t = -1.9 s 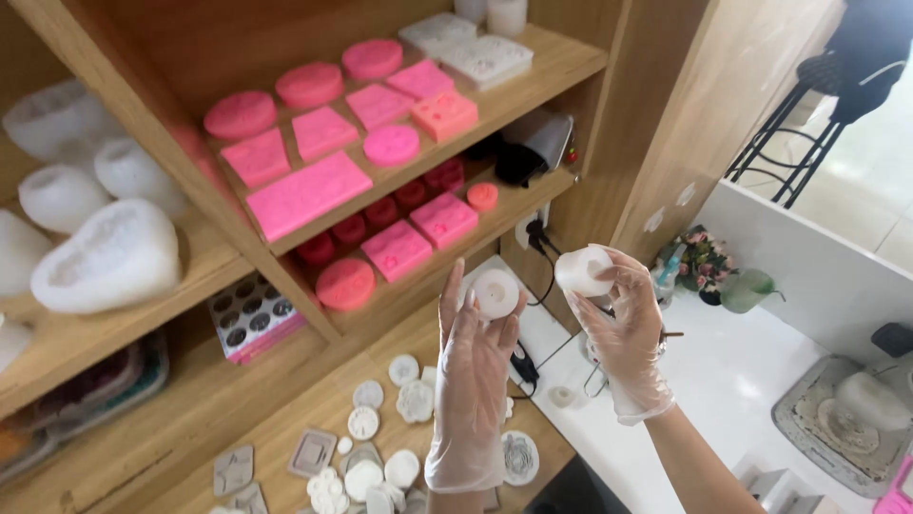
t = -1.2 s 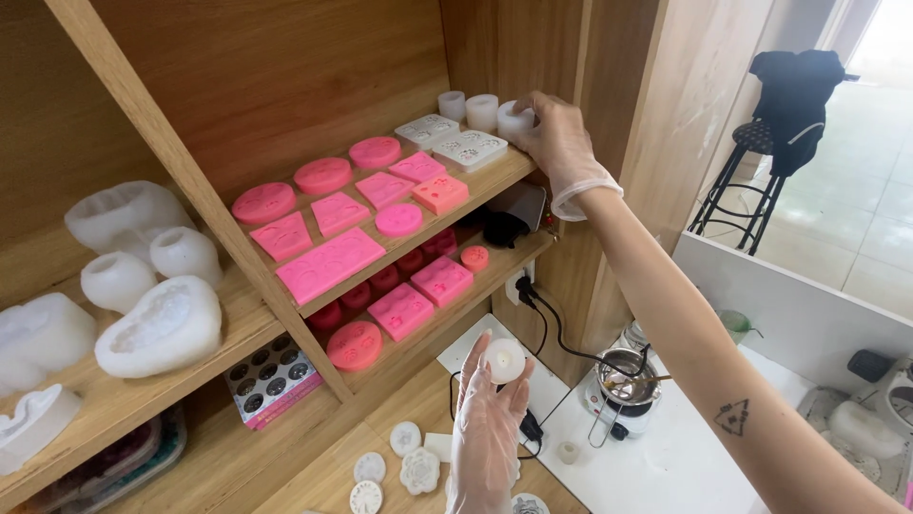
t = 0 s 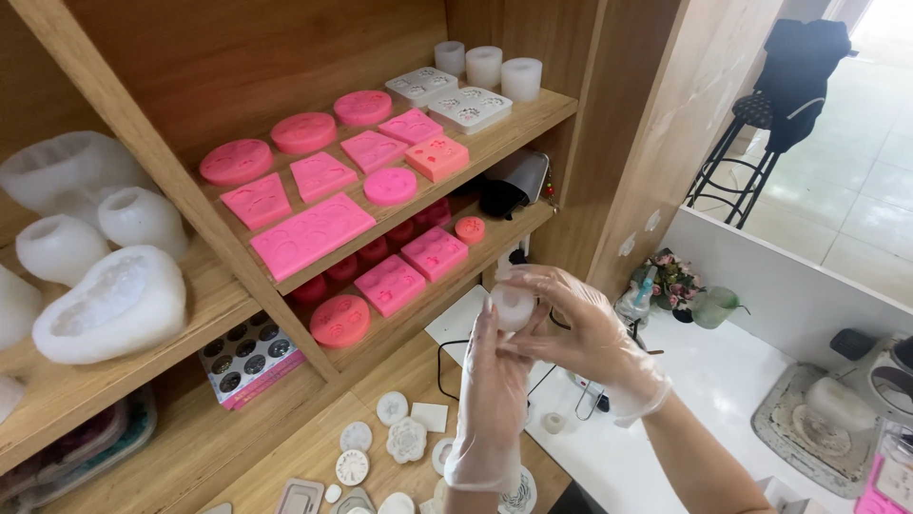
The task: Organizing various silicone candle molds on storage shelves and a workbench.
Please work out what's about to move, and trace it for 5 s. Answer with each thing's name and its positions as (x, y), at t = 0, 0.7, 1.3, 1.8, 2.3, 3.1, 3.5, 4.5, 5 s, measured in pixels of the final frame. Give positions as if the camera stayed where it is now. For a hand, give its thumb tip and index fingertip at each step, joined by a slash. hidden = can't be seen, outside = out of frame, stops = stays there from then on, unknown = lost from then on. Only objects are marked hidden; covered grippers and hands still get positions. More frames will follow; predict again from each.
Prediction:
small cylindrical silicone mold with round hole: (511, 304) (503, 331) (481, 342) (479, 342) (493, 342) (537, 270) (576, 126) (556, 83) hidden
left hand: (482, 312)/(507, 296) (479, 331)/(502, 320) (454, 340)/(481, 332) (452, 342)/(477, 333) (466, 343)/(489, 332) (509, 269)/(535, 253) (535, 256)/(557, 245) (517, 281)/(534, 265) (498, 417)/(508, 402)
right hand: (511, 349)/(510, 279) (500, 60)/(498, 33) (474, 53)/(483, 46) (469, 63)/(475, 52) (519, 88)/(522, 64) (531, 314)/(528, 243) (554, 149)/(590, 101) (549, 101)/(572, 64) (535, 246)/(535, 256)

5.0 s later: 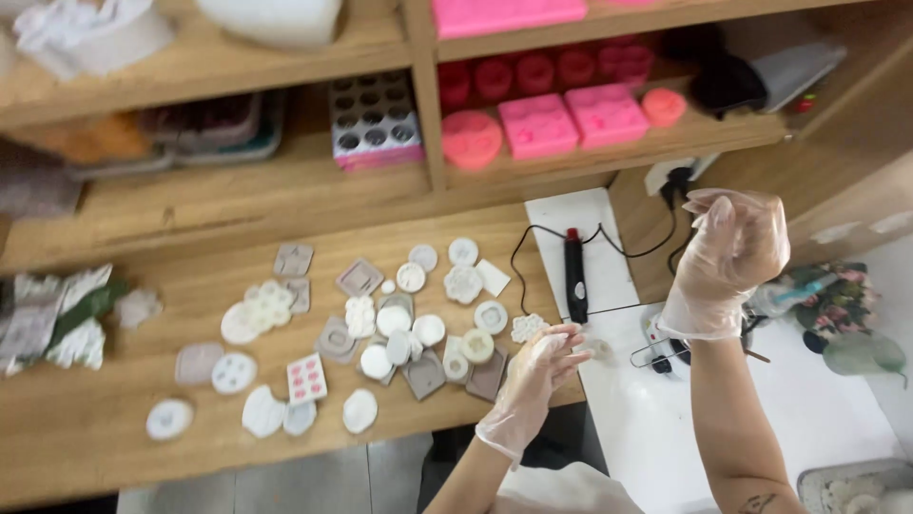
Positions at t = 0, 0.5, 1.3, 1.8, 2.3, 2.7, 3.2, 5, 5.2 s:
smooth round white silicone mold: (168, 418) (168, 418) (168, 418) (168, 418) (168, 418) (147, 407) (165, 410) (55, 389) outside
left hand: (556, 336)/(571, 330) (412, 423)/(433, 432) (196, 462)/(201, 445) (183, 456)/(198, 444) (134, 444)/(135, 431) (139, 439)/(152, 417) (160, 436)/(170, 401) unknown
right hand: (725, 192)/(712, 205) (578, 273)/(580, 273) (206, 405)/(202, 382) (187, 472)/(182, 429) (159, 439)/(188, 403) (134, 433)/(163, 384) (138, 439)/(174, 398) (72, 392)/(66, 358) outside

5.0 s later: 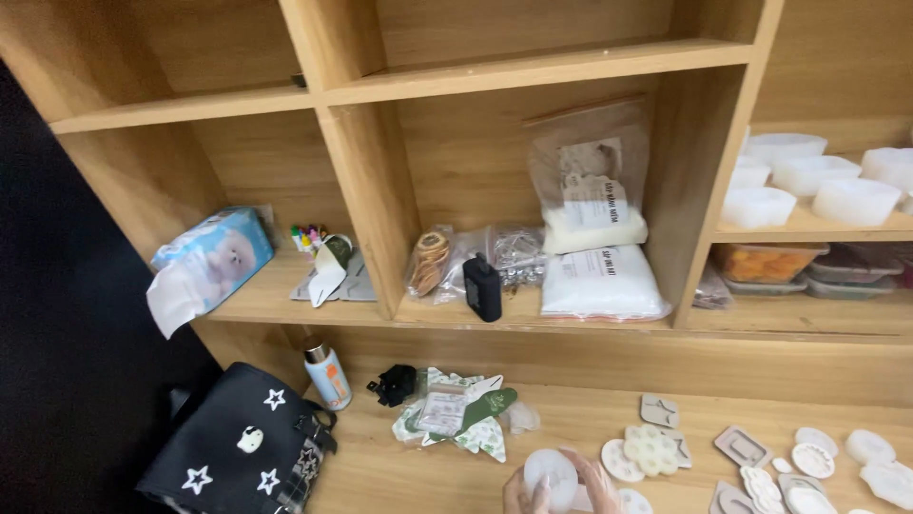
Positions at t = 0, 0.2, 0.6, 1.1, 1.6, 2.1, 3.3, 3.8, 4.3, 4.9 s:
smooth round white silicone mold: (549, 478) (517, 463) (460, 395) (441, 51) (408, 78) (401, 83) (372, 79) (373, 53) stops
right hand: (563, 488)/(562, 450) (517, 491)/(525, 434) (431, 432)/(438, 361) (419, 99)/(431, 6) (388, 79)/(430, 68) (380, 76)/(420, 69) (370, 87)/(371, 49) (382, 75)/(355, 16) (383, 74)/(376, 12) (378, 67)/(374, 13)

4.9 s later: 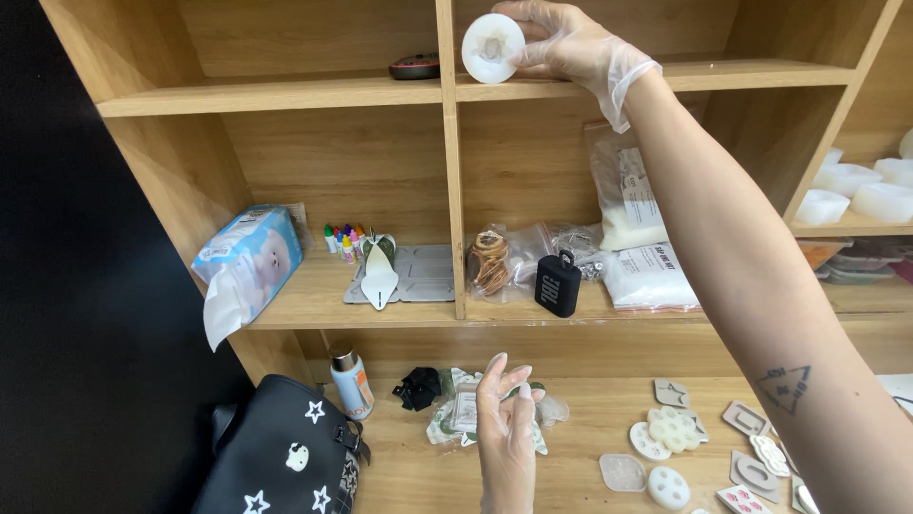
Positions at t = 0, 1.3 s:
smooth round white silicone mold: (494, 49) (465, 53)
left hand: (524, 392)/(503, 359) (558, 391)/(539, 350)
right hand: (509, 64)/(499, 8) (562, 199)/(559, 166)

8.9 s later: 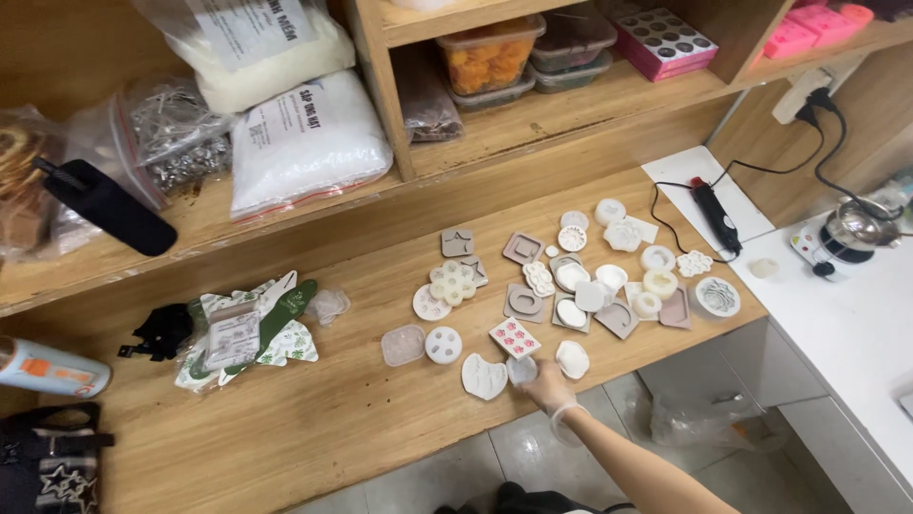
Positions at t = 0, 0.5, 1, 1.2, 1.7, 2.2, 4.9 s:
scalloped round white silicone mold: (522, 370) (473, 342) (363, 277) hidden outside outside (633, 322)

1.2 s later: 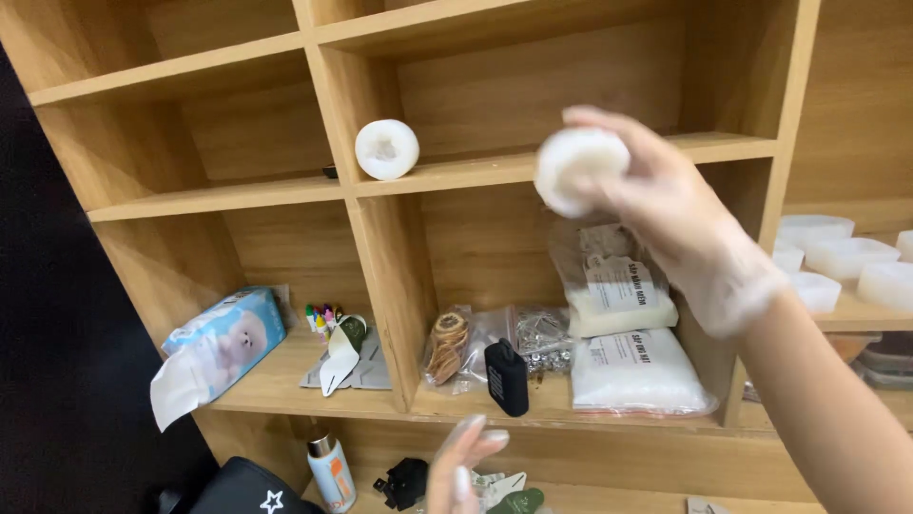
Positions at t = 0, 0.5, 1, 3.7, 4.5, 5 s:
scalloped round white silicone mold: (581, 171) (465, 138) (477, 142) outside outside outside
left hand: (453, 483)/(465, 430) (476, 476)/(493, 442) (476, 482)/(488, 453) unknown
right hand: (578, 196)/(572, 138) (467, 145)/(471, 132) (472, 139)/(482, 129) outside outside outside

